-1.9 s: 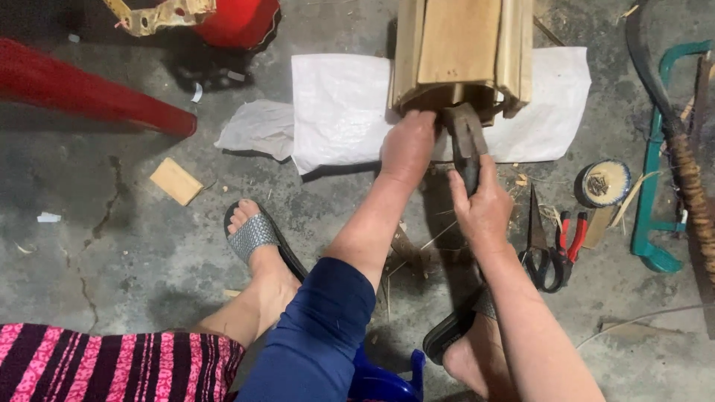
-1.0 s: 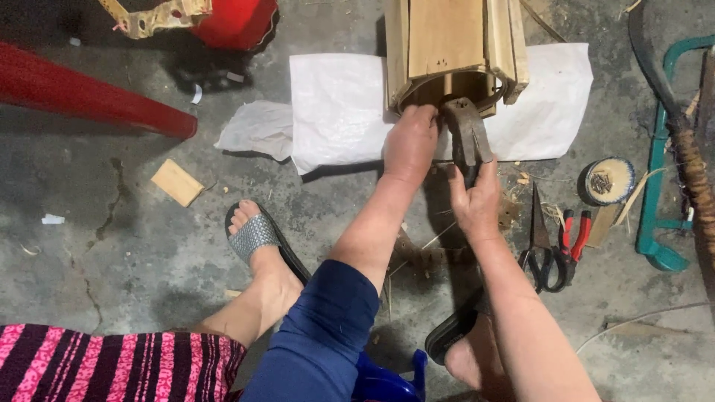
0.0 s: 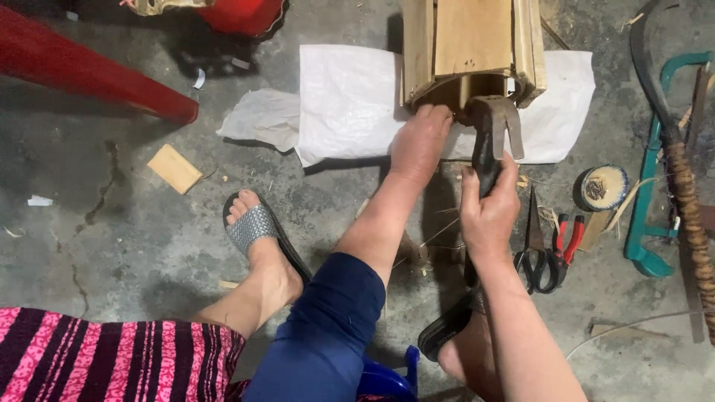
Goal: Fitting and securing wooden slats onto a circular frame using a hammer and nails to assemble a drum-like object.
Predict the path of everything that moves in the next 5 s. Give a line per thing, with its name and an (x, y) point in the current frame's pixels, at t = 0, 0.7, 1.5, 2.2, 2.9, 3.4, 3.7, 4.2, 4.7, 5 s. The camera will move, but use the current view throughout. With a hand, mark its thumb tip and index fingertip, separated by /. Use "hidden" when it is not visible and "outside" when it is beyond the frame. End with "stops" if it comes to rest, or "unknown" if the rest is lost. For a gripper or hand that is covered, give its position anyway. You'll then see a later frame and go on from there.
claw hammer with black handle: (484, 170) (472, 170) (475, 167) (477, 164) (482, 158) (466, 165) (475, 158) (470, 167) (454, 209) (442, 221)
left hand: (451, 121)/(444, 119) (442, 119)/(441, 121) (436, 115)/(437, 118) (427, 115)/(435, 121) (427, 111)/(432, 121) (424, 111)/(432, 122) (427, 111)/(431, 119) (427, 115)/(431, 122) (431, 117)/(439, 120) (436, 117)/(442, 117)
right hand: (464, 165)/(493, 148) (453, 167)/(477, 150) (457, 163)/(478, 148) (461, 161)/(481, 147) (467, 160)/(486, 147) (451, 161)/(475, 143) (454, 157)/(484, 133) (452, 164)/(474, 149) (442, 206)/(463, 198) (472, 166)/(495, 157)

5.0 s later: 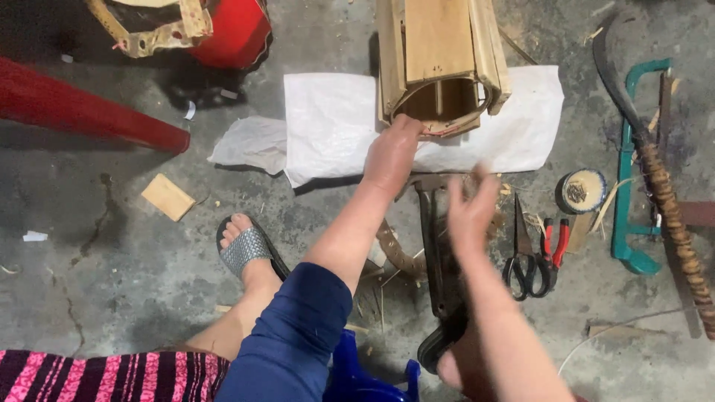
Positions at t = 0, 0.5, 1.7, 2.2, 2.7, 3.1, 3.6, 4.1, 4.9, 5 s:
claw hammer with black handle: (430, 229) (430, 229) (430, 229) (430, 229) (430, 229) (430, 229) (438, 220) (454, 186) stops
left hand: (415, 132)/(421, 131) (415, 137)/(422, 128) (415, 144)/(405, 124) (406, 145)/(399, 134) (410, 143)/(407, 142) (409, 137)/(403, 137) (407, 136)/(401, 129) (403, 136)/(398, 130) (410, 134)/(403, 125) (409, 133)/(403, 125)
right hand: (453, 175)/(474, 165) (488, 96)/(500, 40) (490, 107)/(509, 63) (485, 109)/(509, 64) (491, 118)/(506, 63) (484, 171)/(499, 159) (435, 233)/(447, 218) (442, 188)/(449, 205) (440, 182)/(448, 193) (438, 183)/(447, 194)

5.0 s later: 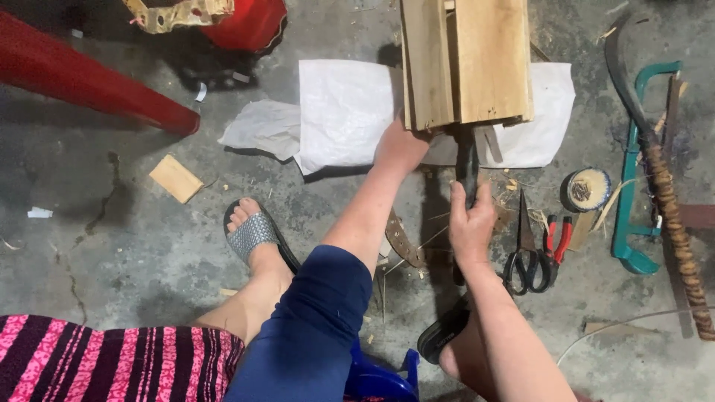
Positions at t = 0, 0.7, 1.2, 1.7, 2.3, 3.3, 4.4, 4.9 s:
claw hammer with black handle: (467, 179) (471, 180) (475, 177) (464, 178) (449, 209) (435, 233) stops
left hand: (424, 127)/(418, 119) (423, 127)/(417, 121) (413, 133)/(412, 130) stops
right hand: (452, 180)/(460, 191) (455, 184)/(464, 187) (459, 181)/(466, 185) (451, 184)/(456, 193) (438, 213)/(455, 208) (452, 142)/(455, 151) (443, 152)/(456, 151) (485, 167)/(523, 149)

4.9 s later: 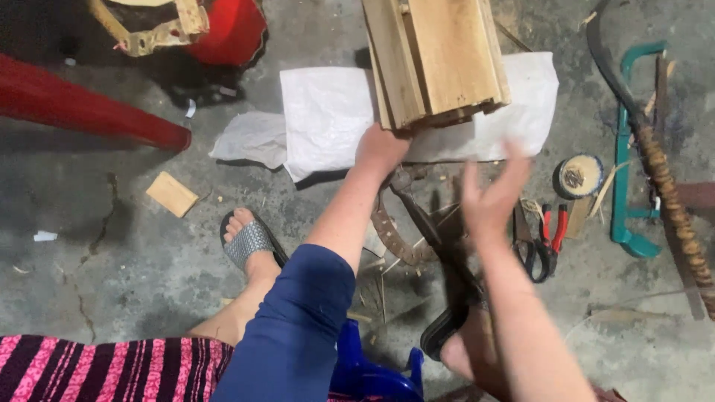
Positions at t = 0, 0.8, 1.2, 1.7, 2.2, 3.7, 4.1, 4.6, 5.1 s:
wooden slatted drum frame: (437, 60) (435, 61) (432, 65) (422, 66) (434, 60) (435, 61) (435, 71) (428, 68) (428, 69)
left hand: (401, 134)/(399, 135) (409, 171)/(400, 146) (419, 150)/(412, 157) (392, 156)/(390, 165) (403, 137)/(397, 151) (401, 155)/(402, 138) (400, 149)/(400, 147) (394, 152)/(393, 140) (401, 144)/(404, 145)
right hand: (468, 159)/(502, 140) (487, 111)/(488, 46) (480, 104)/(486, 50) (474, 98)/(472, 43) (448, 185)/(453, 162) (473, 109)/(474, 47) (469, 128)/(479, 80) (477, 134)/(507, 88) (437, 154)/(438, 156)

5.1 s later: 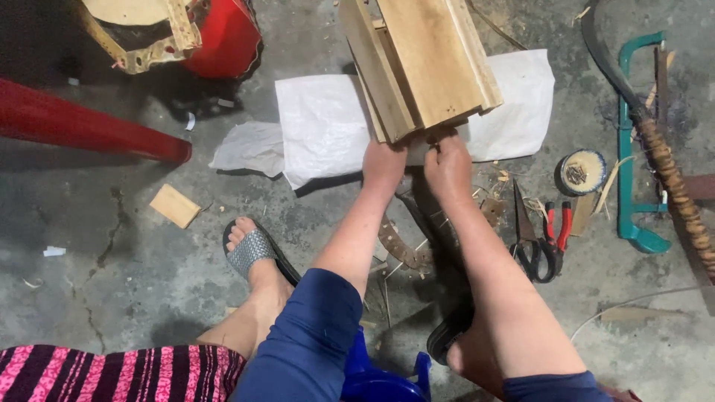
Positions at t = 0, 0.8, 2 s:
claw hammer with black handle: (428, 230) (428, 230) (456, 191)
wooden slatted drum frame: (419, 67) (431, 67) (441, 67)
left hand: (397, 143)/(399, 144) (410, 126)/(396, 120) (407, 135)/(399, 130)
right hand: (434, 151)/(435, 153) (432, 168)/(442, 157) (443, 195)/(442, 197)

